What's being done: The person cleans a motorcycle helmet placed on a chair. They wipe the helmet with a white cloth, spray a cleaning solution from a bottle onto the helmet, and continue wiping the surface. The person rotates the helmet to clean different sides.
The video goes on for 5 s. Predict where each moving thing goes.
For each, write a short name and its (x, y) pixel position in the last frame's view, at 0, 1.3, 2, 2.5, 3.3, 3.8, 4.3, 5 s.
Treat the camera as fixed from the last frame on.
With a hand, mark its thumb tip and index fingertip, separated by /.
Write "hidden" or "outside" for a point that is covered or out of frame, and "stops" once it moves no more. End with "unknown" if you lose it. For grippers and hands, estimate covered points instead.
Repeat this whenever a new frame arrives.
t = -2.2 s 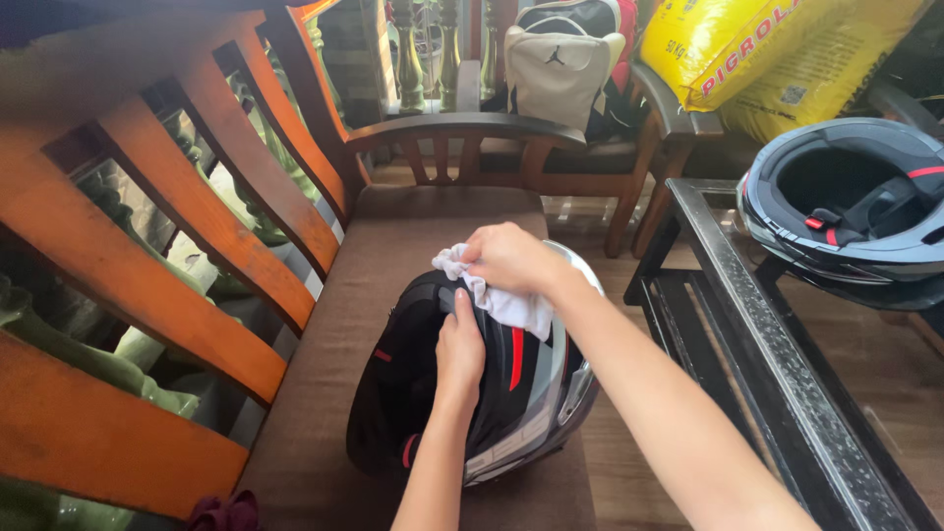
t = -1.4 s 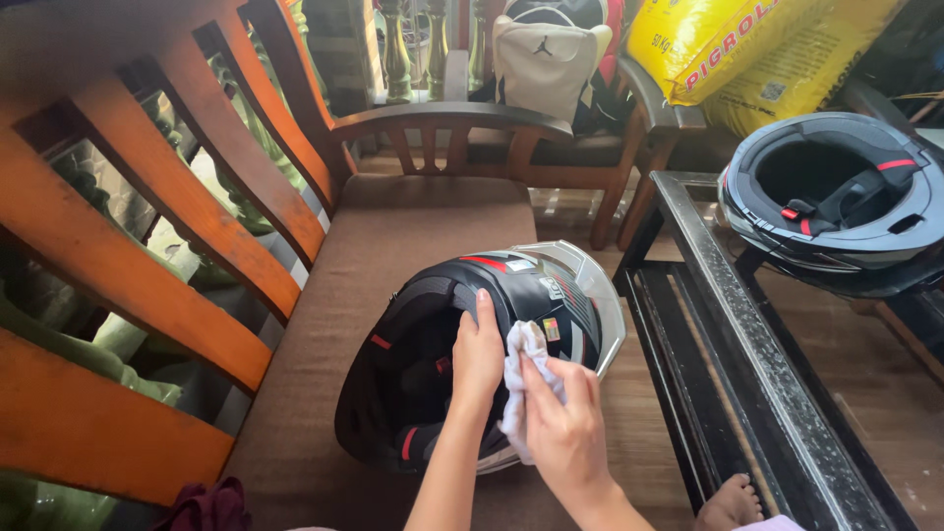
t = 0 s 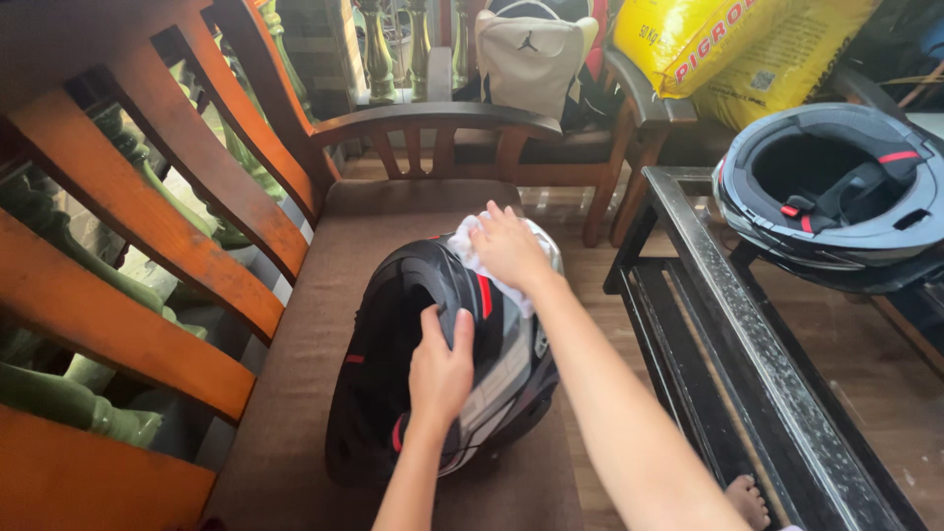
black, grey and red motorcycle helmet: (443, 358) (433, 338) (436, 333) (428, 333) (427, 331) (430, 319) (437, 340) (516, 365)
white cloth: (484, 251) (474, 247) (452, 377) (457, 244) (456, 316) (497, 274) (524, 382) (659, 382)
left hand: (464, 312)/(441, 306) (428, 262)/(415, 273) (416, 275)/(408, 283) (409, 275)/(403, 282) (389, 274)/(394, 282) (388, 235)/(382, 260) (394, 336)/(388, 332) (402, 339)/(433, 336)
right hand: (477, 232)/(480, 216) (466, 226)/(479, 221) (425, 420)/(456, 366) (428, 228)/(434, 208) (434, 323)/(464, 272) (502, 253)/(511, 239) (539, 351)/(510, 340) (617, 378)/(599, 355)

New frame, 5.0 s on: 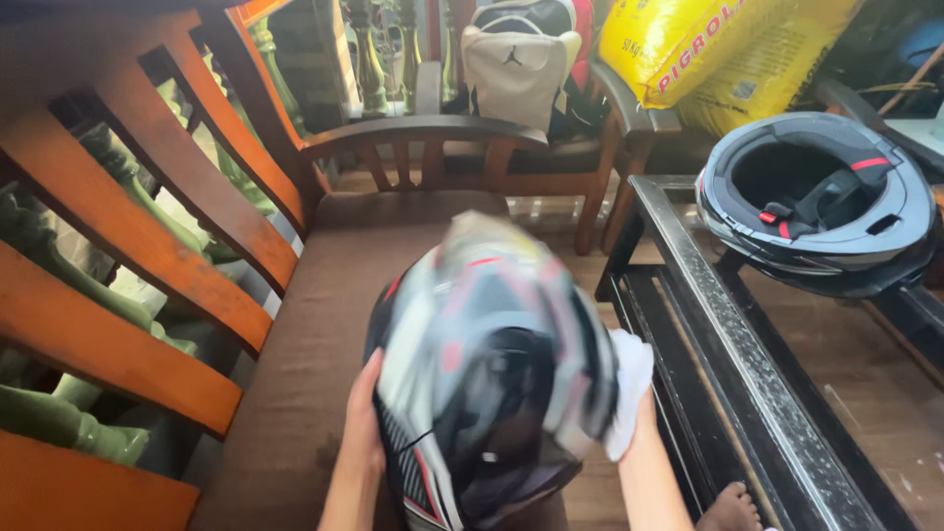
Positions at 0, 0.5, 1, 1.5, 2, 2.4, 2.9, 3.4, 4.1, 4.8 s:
black, grey and red motorcycle helmet: (490, 376) (398, 411) (373, 389) (384, 380) (389, 365) (384, 369) (399, 367) (405, 362) (402, 367) (394, 375)
white cloth: (627, 386) (462, 344) (460, 367) (498, 411) (448, 308) (434, 284) (466, 366) (478, 309) (461, 406) (501, 329)
left hand: (376, 354)/(408, 351) (301, 425)/(335, 429) (359, 474)/(373, 442) (412, 465)/(391, 476) (377, 297)/(362, 281) (380, 305)/(362, 288) (378, 316)/(360, 295) (386, 315)/(366, 298) stops
right hand: (587, 384)/(571, 363) (464, 351)/(486, 309) (468, 380)/(481, 343) (495, 431)/(516, 398) (440, 315)/(444, 285) (437, 281)/(436, 283) (461, 387)/(483, 347) (472, 300)/(458, 309) (441, 431)/(481, 389) (508, 337)/(498, 328)

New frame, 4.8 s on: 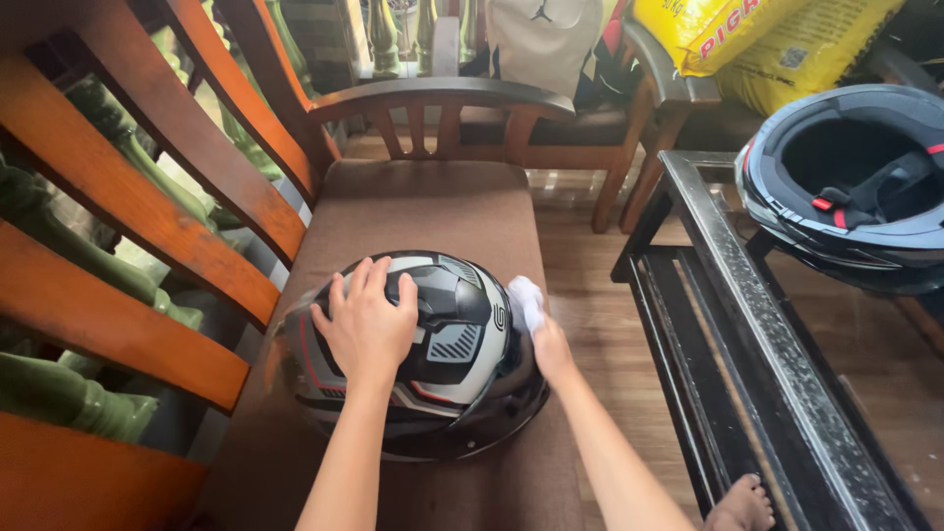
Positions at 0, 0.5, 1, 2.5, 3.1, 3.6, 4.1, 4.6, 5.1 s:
black, grey and red motorcycle helmet: (413, 355) (409, 370) (390, 384) (381, 391) outside stops
white cloth: (525, 304) (538, 349) (516, 376) (318, 372) (503, 350) (459, 475) (401, 378) (407, 376) (399, 385)
left hand: (404, 280)/(383, 261) (406, 281)/(382, 261) (403, 274)/(381, 256) (281, 373)/(290, 363) (287, 453)/(286, 435) (403, 473)/(415, 434) (331, 428)/(318, 406) (379, 431)/(387, 405) (422, 436)/(395, 408)
right hand: (533, 313)/(522, 302) (545, 345)/(546, 322) (502, 399)/(533, 369) (263, 414)/(254, 362) (486, 383)/(506, 330) (523, 436)/(446, 400) (472, 324)/(490, 267) (449, 435)/(452, 424) (451, 398)/(456, 385)

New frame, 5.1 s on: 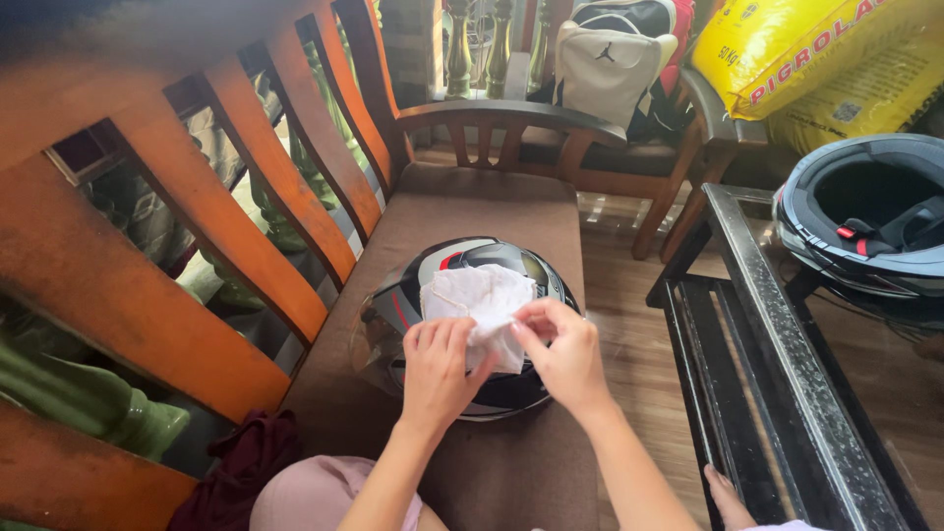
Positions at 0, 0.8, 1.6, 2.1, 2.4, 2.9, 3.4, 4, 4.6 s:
white cloth: (478, 313) (511, 305) (486, 341) (480, 305) (471, 296) (478, 294) (479, 295) (510, 325) (478, 329)
left hand: (488, 356)/(473, 329) (459, 182)/(442, 176) (443, 456)/(439, 441) (425, 324)/(423, 318) (415, 250)/(411, 239) (472, 280)/(464, 250) (453, 357)/(444, 329) (442, 271)/(436, 271) (534, 346)/(508, 292)
right hand: (516, 326)/(520, 317) (593, 148)/(593, 140) (571, 419)/(565, 415) (553, 293)/(551, 289) (512, 229)/(515, 221) (478, 280)/(477, 248) (524, 348)/(532, 320) (555, 232)/(553, 231) (524, 382)/(522, 376)

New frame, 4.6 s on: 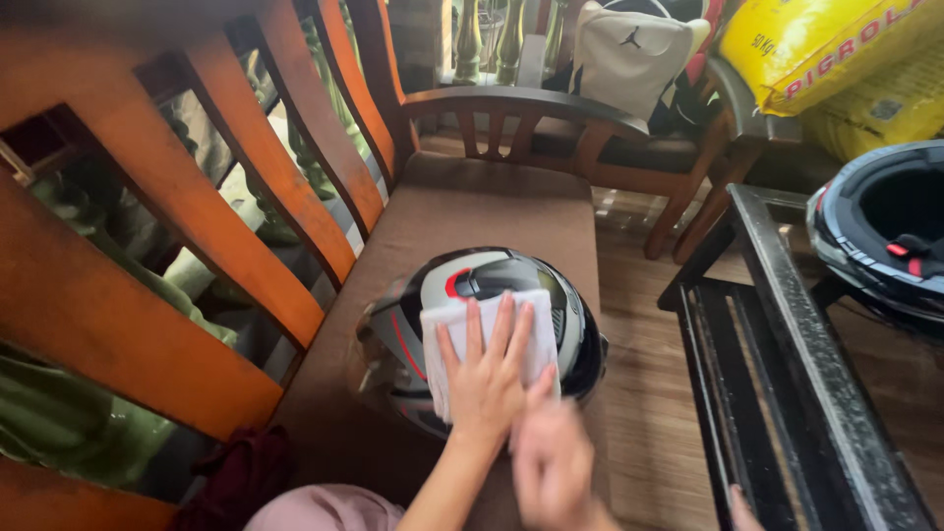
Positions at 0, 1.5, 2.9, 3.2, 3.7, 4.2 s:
white cloth: (490, 348) (437, 386) (395, 379) (395, 382) (393, 383) (418, 331)
translucent white spray bottle: hidden (588, 496) (575, 480) (598, 503) (557, 458) (569, 427)
left hand: (550, 368)/(524, 308) (476, 414)/(452, 356) (388, 365)/(402, 328) (383, 366)/(400, 330) (376, 370)/(392, 334) (441, 304)/(428, 275)
right hand: (540, 413)/(538, 407) (575, 477)/(589, 416) (562, 444)/(569, 426) (585, 460)/(588, 448) (546, 419)/(549, 385) (561, 383)/(567, 364)

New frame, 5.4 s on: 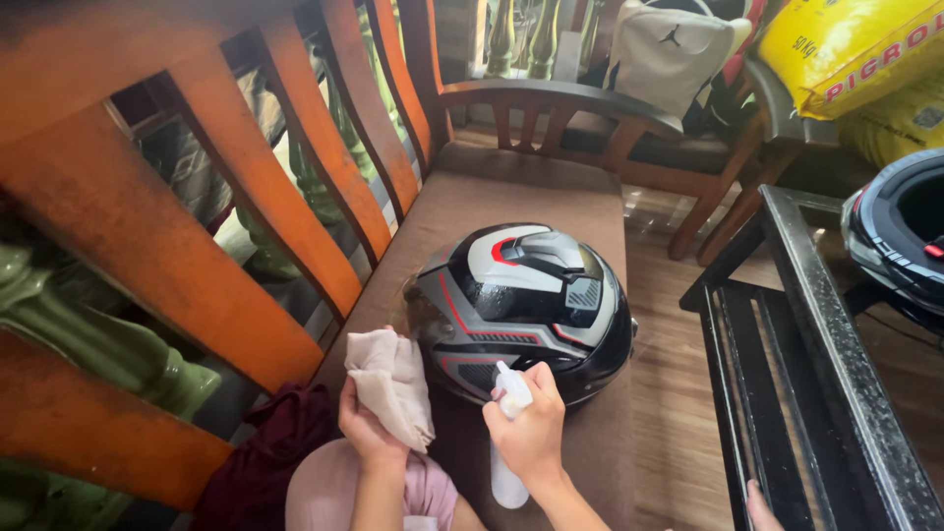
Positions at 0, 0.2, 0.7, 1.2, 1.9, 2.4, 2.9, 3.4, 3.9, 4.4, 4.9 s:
white cloth: (388, 386) (392, 389) (408, 395) (438, 401) (428, 392) (419, 394) (433, 399) (428, 399) (405, 382) (537, 334) (535, 281)
translucent white spray bottle: (510, 437) (514, 461) (573, 479) (549, 463) (596, 448) (577, 420) (600, 438) (598, 439) (486, 527) outside hidden
left hand: (350, 371)/(377, 332) (338, 376)/(380, 338) (360, 379)/(392, 345) (403, 381)/(429, 352) (405, 379)/(419, 349) (400, 381)/(410, 350) (415, 383)/(423, 348) (411, 383)/(418, 350) (387, 375)/(399, 342) (491, 341)/(516, 288) (489, 257)/(472, 228)
right hand: (494, 399)/(498, 385) (501, 421)/(499, 397) (566, 441)/(569, 425) (530, 465)/(538, 428) (576, 408)/(580, 392) (556, 377)/(563, 353) (588, 390)/(593, 376) (587, 393)/(592, 379) (472, 513)/(465, 468) (513, 356)/(507, 325) (585, 278)/(594, 255)

